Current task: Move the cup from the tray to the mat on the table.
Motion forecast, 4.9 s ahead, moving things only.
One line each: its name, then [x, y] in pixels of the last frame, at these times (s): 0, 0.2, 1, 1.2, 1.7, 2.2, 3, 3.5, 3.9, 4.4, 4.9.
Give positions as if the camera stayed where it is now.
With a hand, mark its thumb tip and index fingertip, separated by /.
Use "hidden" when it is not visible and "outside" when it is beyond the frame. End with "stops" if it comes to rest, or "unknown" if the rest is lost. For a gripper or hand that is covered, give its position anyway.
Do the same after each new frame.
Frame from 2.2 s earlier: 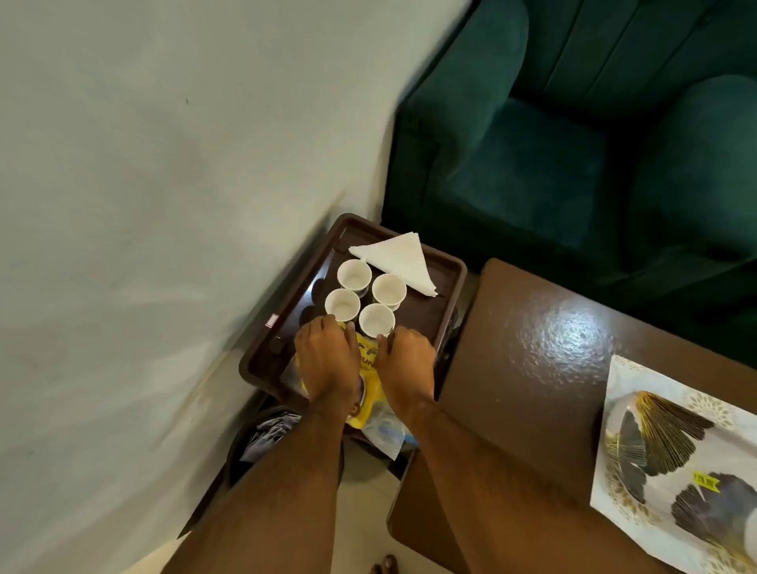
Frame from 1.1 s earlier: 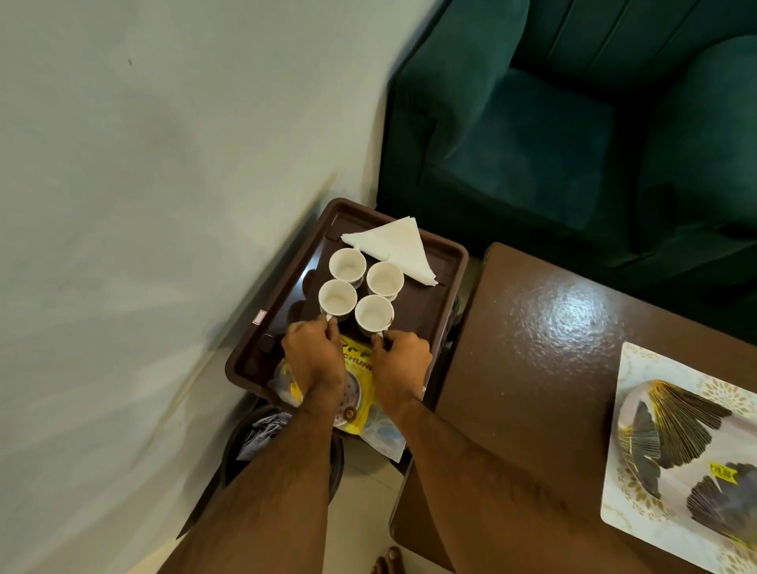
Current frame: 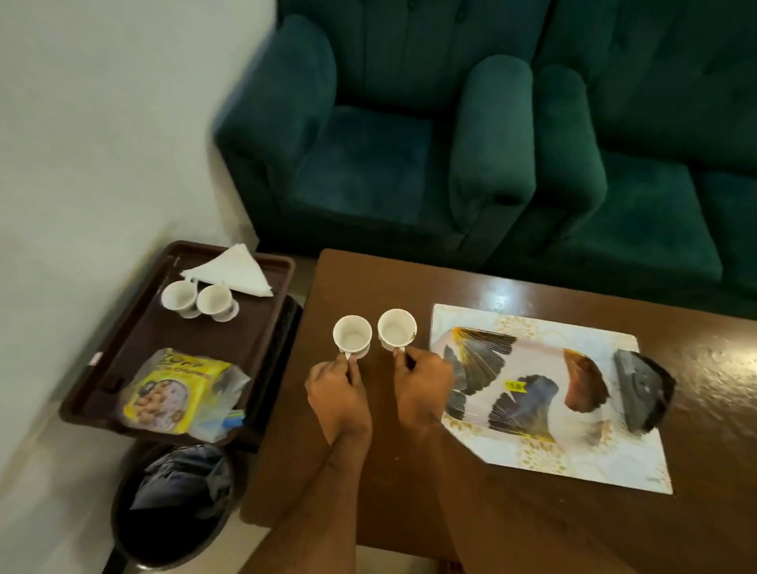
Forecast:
white cup: [352, 335] [423, 349] [495, 394] stops
white cup: [397, 329] [470, 348] [541, 401] stops
left hand: [350, 367]/[353, 375] [425, 384]/[427, 391] [502, 423]/[495, 419] [504, 423]/[497, 421] [511, 418]/[493, 414] [411, 379]/[384, 350] [187, 308]/[171, 279] [179, 313]/[191, 275] [173, 311]/[164, 284] [161, 309]/[164, 320] [180, 315]/[182, 335]
right hand: [401, 348]/[399, 351] [474, 368]/[471, 375] [543, 422]/[538, 429] [544, 424]/[538, 431] [542, 427]/[559, 425] [441, 379]/[463, 349] [212, 312]/[225, 273] [229, 318]/[204, 282] [217, 315]/[227, 291] [208, 312]/[217, 322] [225, 313]/[227, 326]

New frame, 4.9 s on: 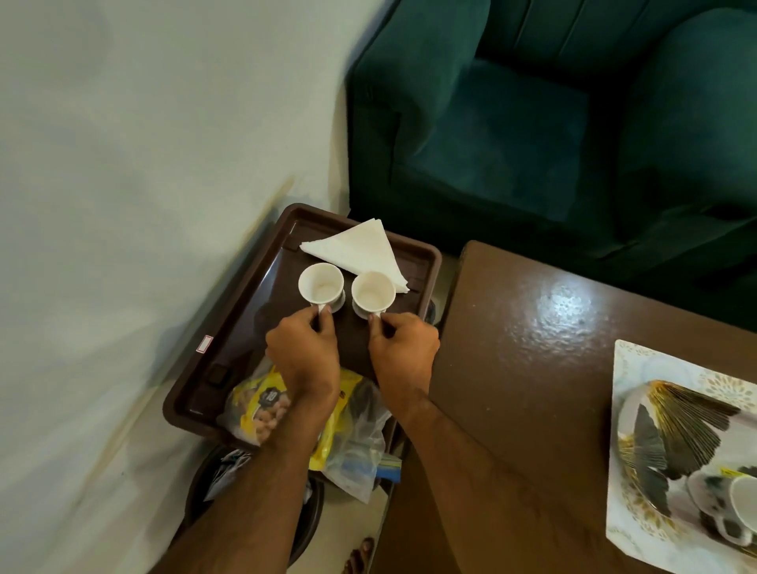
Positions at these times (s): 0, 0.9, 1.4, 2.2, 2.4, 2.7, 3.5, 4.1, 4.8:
white cup: [321, 285] [677, 360] outside [756, 443] [747, 444] [706, 433] [703, 431] [702, 431] [720, 433]
white cup: [373, 293] [731, 377] outside outside outside outside outside outside outside
left hand: [322, 308]/[324, 337] [685, 395]/[683, 417] outside/[752, 442] outside/[746, 433] outside/[736, 434] [732, 431]/[735, 421] [741, 428]/[751, 417] [733, 415]/[756, 395] [648, 374]/[623, 318]
right hand: [377, 314]/[375, 331] [740, 408]/[728, 416] outside outside outside outside outside outside [661, 380]/[673, 331]

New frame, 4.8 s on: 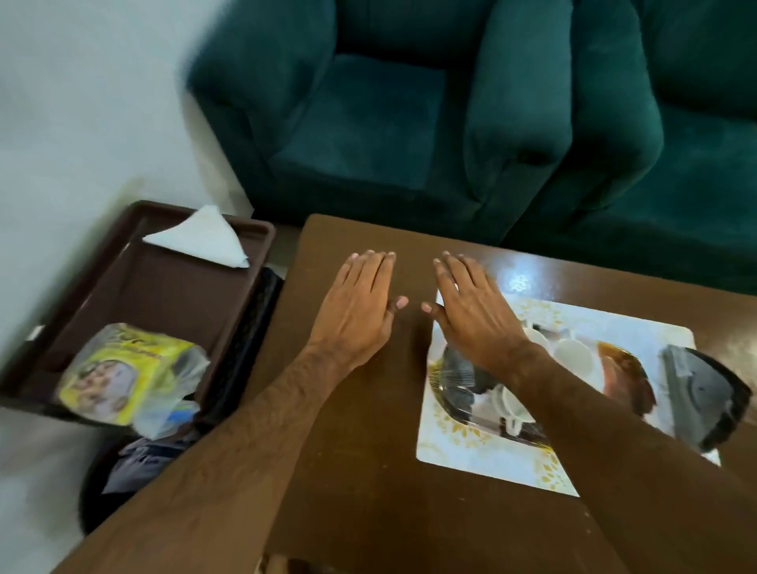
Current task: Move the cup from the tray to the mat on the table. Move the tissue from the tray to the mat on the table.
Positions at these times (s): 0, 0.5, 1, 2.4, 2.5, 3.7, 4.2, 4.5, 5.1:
folded white tissue: [203, 238] [203, 238] [222, 235] [199, 280] [199, 283] [438, 256] [645, 308] [717, 339] [755, 375]
left hand: [403, 296]/[388, 253] [197, 271]/[187, 246] [179, 243]/[164, 216] [162, 285]/[165, 268] [163, 286]/[167, 269] [402, 267]/[423, 262] [589, 307]/[636, 319] [644, 320]/[714, 345] [709, 340]/[738, 363]
right hand: [425, 302]/[441, 261] [229, 272]/[243, 234] [207, 248]/[223, 223] [210, 295]/[183, 281] [207, 297]/[179, 281] [464, 292]/[447, 263] [652, 360]/[669, 335] [736, 400]/[754, 368] outside

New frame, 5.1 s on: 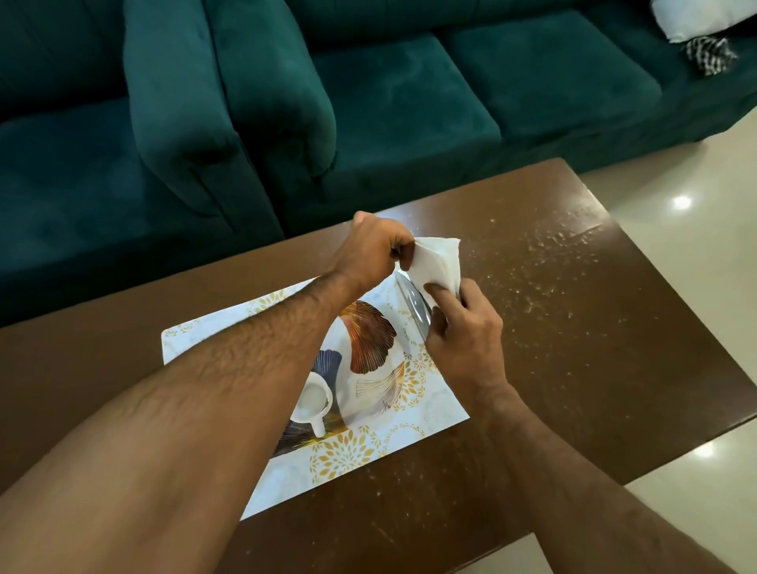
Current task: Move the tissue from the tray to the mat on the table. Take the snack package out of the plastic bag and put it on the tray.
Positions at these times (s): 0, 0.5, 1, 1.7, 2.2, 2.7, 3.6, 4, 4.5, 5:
folded white tissue: [435, 267] [430, 281] [424, 283] [420, 284] [429, 289] [429, 289] hidden hidden hidden hidden
left hand: [376, 262]/[403, 269] [379, 282]/[405, 284] [386, 281]/[415, 266] [400, 283]/[413, 268] [271, 306]/[263, 269] outside outside outside outside outside
right hand: [448, 315]/[434, 285] [436, 322]/[430, 302] [442, 320]/[434, 304] [431, 316]/[434, 300] [307, 314]/[327, 277] outside outside outside outside outside

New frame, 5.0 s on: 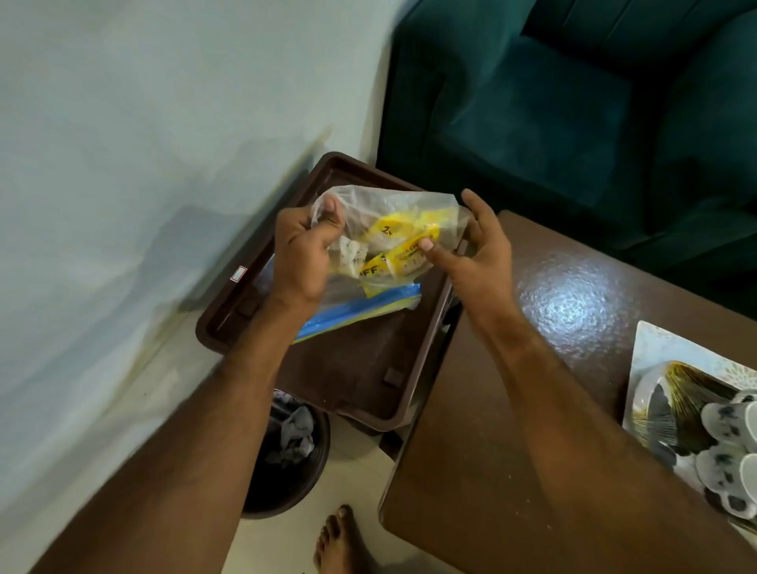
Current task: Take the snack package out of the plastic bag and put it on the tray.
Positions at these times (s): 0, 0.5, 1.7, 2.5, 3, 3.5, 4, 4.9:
clear zip plastic bag: [376, 251] [377, 245] [376, 218] [378, 178] [385, 151] [384, 145] [370, 171] [375, 239]
yellow soya chunks packet: [400, 243] [385, 247] [386, 255] [384, 288] [373, 294] [363, 353] stops
yellow soya chunks packet: hidden hidden hidden [396, 239] [394, 229] [357, 268] stops
left hand: [338, 197]/[350, 237] [346, 225]/[350, 206] [355, 224]/[339, 209] [347, 185]/[335, 191] [348, 143]/[307, 201] [328, 150]/[320, 163] [287, 138]/[220, 127] [340, 241]/[319, 230]
right hand: [422, 247]/[456, 203] [402, 222]/[422, 211] [412, 190]/[415, 186] [425, 191]/[430, 189] [440, 165]/[442, 175] [439, 171]/[451, 174] [470, 176]/[489, 163] [429, 239]/[439, 239]

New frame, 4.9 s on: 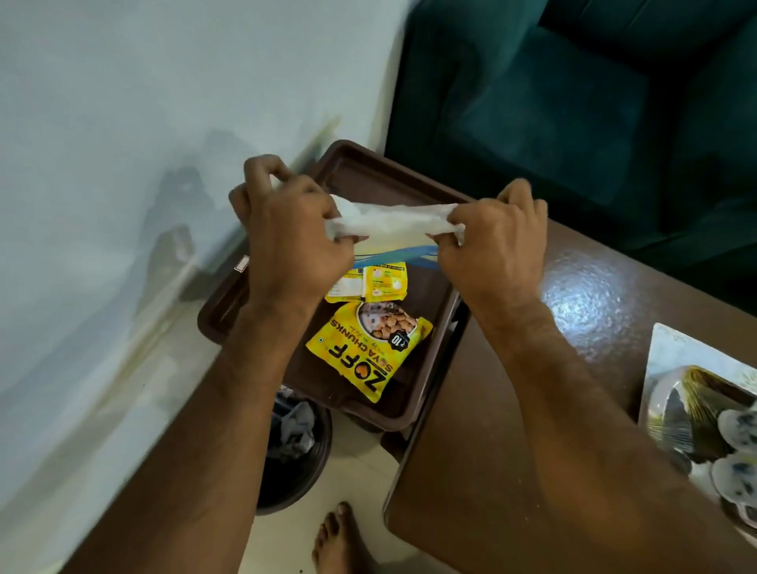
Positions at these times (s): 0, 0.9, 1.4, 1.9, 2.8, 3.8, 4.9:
clear zip plastic bag: [394, 228] [407, 290] [403, 286] [375, 289] [154, 446] [267, 448] hidden
left hand: [352, 231]/[331, 219] [401, 293]/[398, 256] [373, 294]/[373, 275] [359, 305]/[367, 301] [162, 422]/[160, 417] [279, 466]/[247, 426] [307, 359]/[304, 334]
right hand: [446, 232]/[456, 232] [421, 264]/[456, 224] [441, 294]/[442, 267] [378, 317]/[364, 278] [180, 450]/[146, 416] [255, 457]/[257, 425] [353, 357]/[335, 337]

